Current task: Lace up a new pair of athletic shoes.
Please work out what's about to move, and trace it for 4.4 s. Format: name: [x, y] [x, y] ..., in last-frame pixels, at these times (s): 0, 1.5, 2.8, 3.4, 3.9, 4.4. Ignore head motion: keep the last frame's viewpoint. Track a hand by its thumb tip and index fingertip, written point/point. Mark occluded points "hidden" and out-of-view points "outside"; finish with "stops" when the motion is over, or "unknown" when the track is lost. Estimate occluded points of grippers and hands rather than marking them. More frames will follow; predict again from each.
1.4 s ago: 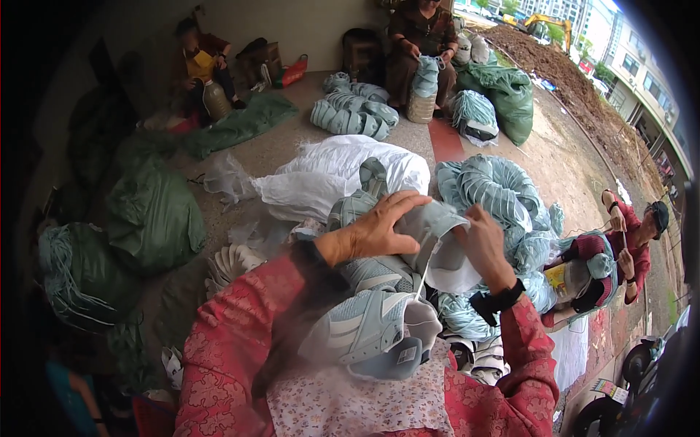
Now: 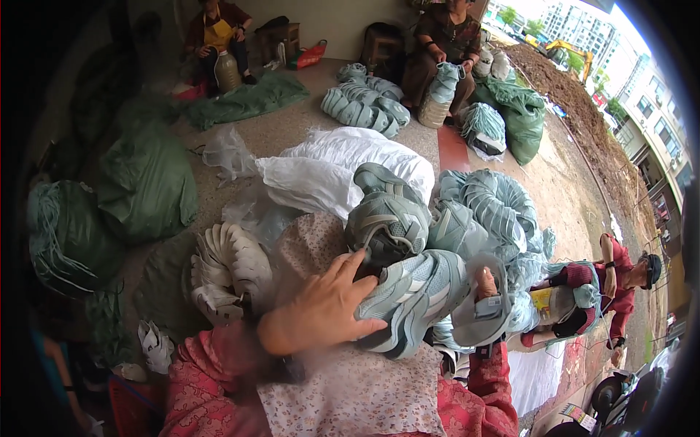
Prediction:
light blue sneaker upper: [481, 304] [441, 185] stops
nested stack of light blue sneaker uppers: [407, 286] [375, 276] [389, 279] [375, 265] [370, 263] [367, 281]
left hand: [375, 320]/[371, 277] [343, 255]/[346, 226] [356, 252]/[372, 237] [364, 277]/[346, 206] [382, 282]/[357, 211] [354, 298]/[342, 226]
right hand: [477, 287]/[472, 272] [400, 237]/[388, 209] [401, 234]/[391, 222] [390, 208]/[386, 194] [393, 215]/[381, 201] [380, 247]/[366, 231]

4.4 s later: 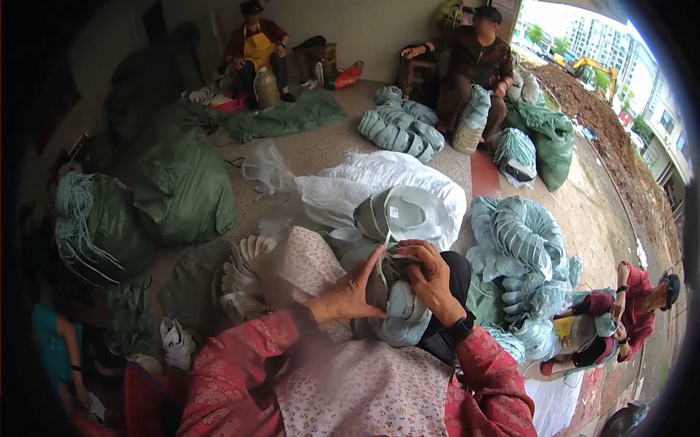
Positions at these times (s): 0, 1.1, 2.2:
light blue sneaker upper: [407, 215] [416, 236] [430, 217]
nested stack of light blue sneaker uppers: [398, 299] [397, 301] [404, 284]
left hand: [385, 315]/[379, 246] [366, 239]/[383, 217] [384, 234]/[379, 229]
right hand: [413, 268]/[401, 252] [410, 292]/[401, 276] [417, 257]/[412, 247]

